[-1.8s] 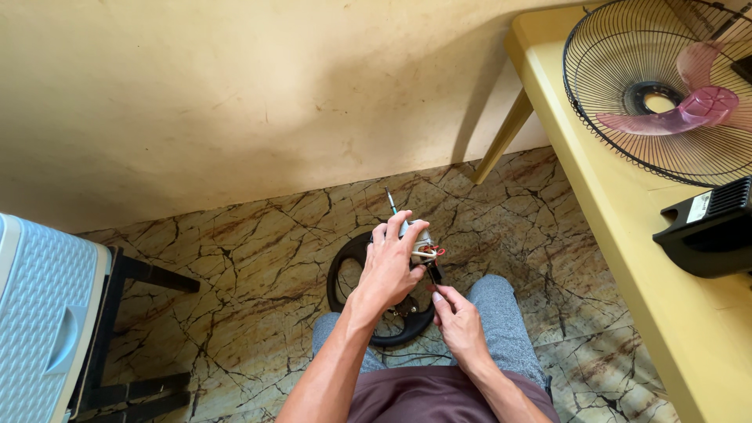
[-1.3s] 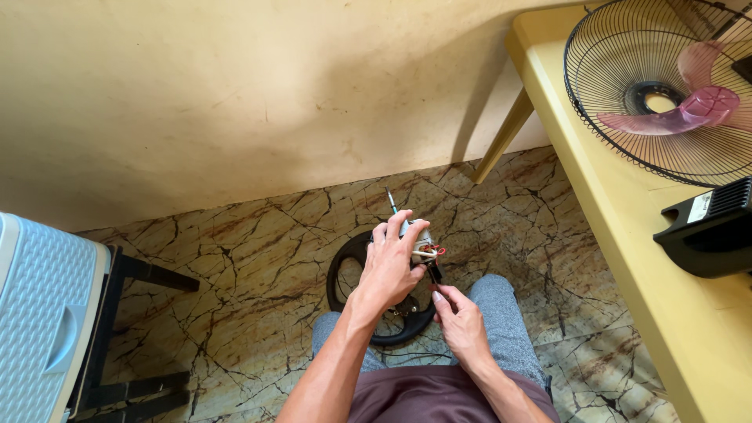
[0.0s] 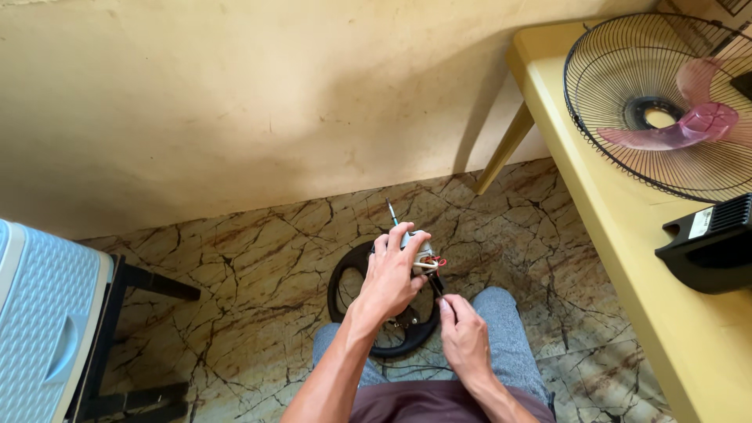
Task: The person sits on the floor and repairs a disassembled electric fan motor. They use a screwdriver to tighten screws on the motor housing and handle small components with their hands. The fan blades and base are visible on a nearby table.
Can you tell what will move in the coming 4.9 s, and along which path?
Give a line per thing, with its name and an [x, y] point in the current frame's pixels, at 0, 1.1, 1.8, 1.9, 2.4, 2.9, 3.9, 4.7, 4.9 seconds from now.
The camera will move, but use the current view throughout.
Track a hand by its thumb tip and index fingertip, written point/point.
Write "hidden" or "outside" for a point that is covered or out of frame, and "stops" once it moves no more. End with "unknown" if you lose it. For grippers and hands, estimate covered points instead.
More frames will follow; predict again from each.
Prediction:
left hand: [420, 283]/[427, 237] [422, 282]/[427, 236] [421, 282]/[427, 237] [420, 282]/[427, 238] [423, 287]/[426, 233] [422, 287]/[423, 235] [420, 288]/[423, 238] [403, 289]/[395, 242] [402, 289]/[393, 243]
right hand: [444, 301]/[443, 298] [441, 300]/[437, 300] [437, 295]/[431, 308] [438, 295]/[432, 308] [437, 299]/[430, 309] [437, 301]/[427, 308] [436, 295]/[428, 306] [430, 306]/[420, 307] [430, 308]/[418, 309]

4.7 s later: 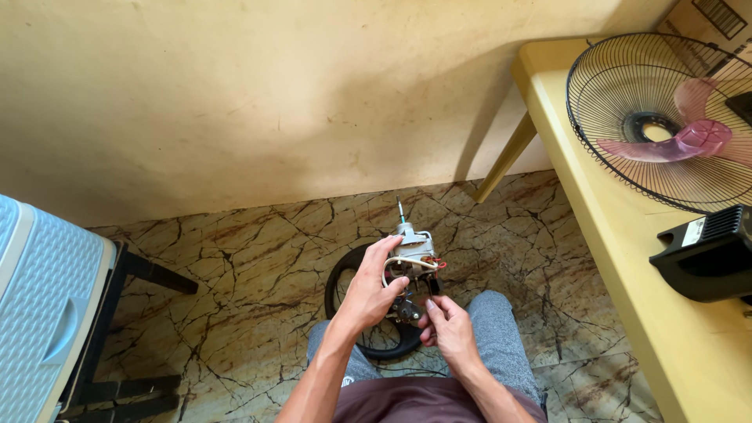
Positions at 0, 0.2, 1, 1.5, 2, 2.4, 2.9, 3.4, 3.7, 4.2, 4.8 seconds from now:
fan motor on stand with round black base: [412, 250] [412, 249] [412, 250] [410, 250] [414, 248] [414, 249] [411, 246] [408, 241] [409, 241] [429, 236] [429, 236]
small red-handled screwdriver: [431, 297] [431, 300] [431, 326] [454, 336] [493, 317] hidden hidden hidden [508, 296] [590, 282] [658, 302]
left hand: [406, 282]/[399, 236] [404, 282]/[398, 237] [405, 279]/[397, 236] [402, 280]/[395, 237] [407, 277]/[398, 240] [409, 283]/[394, 246] [392, 285]/[389, 250] [388, 281]/[383, 246] [397, 275]/[388, 237] [477, 279]/[482, 251] [518, 294]/[519, 278]
right hand: [431, 301]/[420, 303] [430, 303]/[419, 304] [429, 322]/[422, 306] [451, 305]/[439, 293] [491, 300]/[480, 308] [500, 306]/[489, 317] [458, 295]/[455, 305] [442, 291]/[439, 291] [497, 280]/[478, 275] [568, 287]/[549, 280] [615, 304]/[609, 291]

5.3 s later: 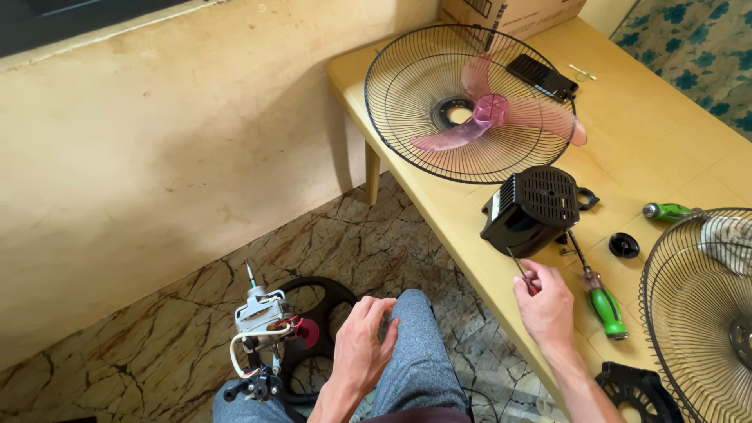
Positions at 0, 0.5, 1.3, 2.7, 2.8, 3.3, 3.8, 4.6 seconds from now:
small red-handled screwdriver: [525, 277] [533, 273] [541, 269] [560, 284] stops
left hand: [397, 323]/[393, 304] [388, 323]/[384, 305] [400, 323]/[396, 305] [390, 331]/[382, 331] [382, 329]/[371, 331] [238, 364]/[224, 353] [257, 382]/[254, 368] [255, 382]/[246, 370]
right hand: [517, 279]/[523, 262] [528, 276]/[528, 259] [545, 280]/[534, 266] [514, 276]/[527, 282] [510, 279]/[523, 284] [365, 346]/[364, 343] [296, 378]/[293, 357] [318, 358]/[318, 354]

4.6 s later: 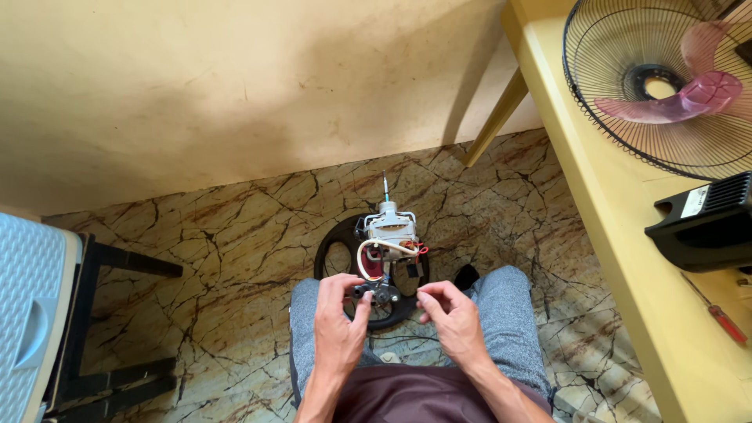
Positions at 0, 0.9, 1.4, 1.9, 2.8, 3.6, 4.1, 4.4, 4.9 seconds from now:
left hand: [367, 295]/[360, 282] [357, 289]/[360, 274] [353, 285]/[356, 269] [355, 289]/[358, 273] [376, 295]/[358, 264] [386, 288]/[366, 256] [392, 294]/[359, 256] [400, 293]/[371, 250] [456, 291]/[453, 285]
right hand: [421, 294]/[418, 292] [415, 276]/[418, 262] [423, 272]/[423, 261] [427, 273]/[423, 265] [428, 291]/[428, 299] [426, 294]/[421, 310] [439, 280]/[442, 266] [471, 265]/[474, 250] [533, 281]/[531, 278]

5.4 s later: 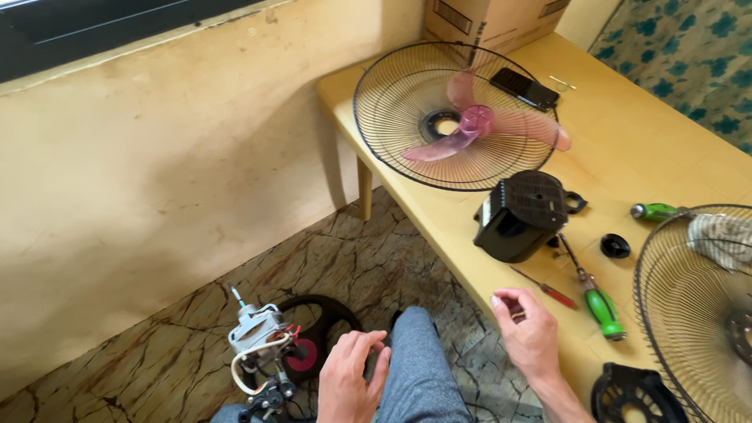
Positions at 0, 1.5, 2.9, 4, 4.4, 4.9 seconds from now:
large green-handled screwdriver: [592, 293] [619, 288] [622, 278] stops
small metal screw: hidden hidden hidden hidden [584, 270] [568, 271]
left hand: [386, 350]/[381, 336] [503, 353]/[505, 301] [499, 351]/[507, 300] [497, 359]/[508, 303] [497, 360]/[507, 308] [458, 344]/[451, 325]
right hand: [495, 300]/[498, 294] [570, 260]/[567, 245] [562, 262]/[573, 252] [566, 262]/[576, 265] [568, 266]/[571, 259] [572, 267]/[577, 270]

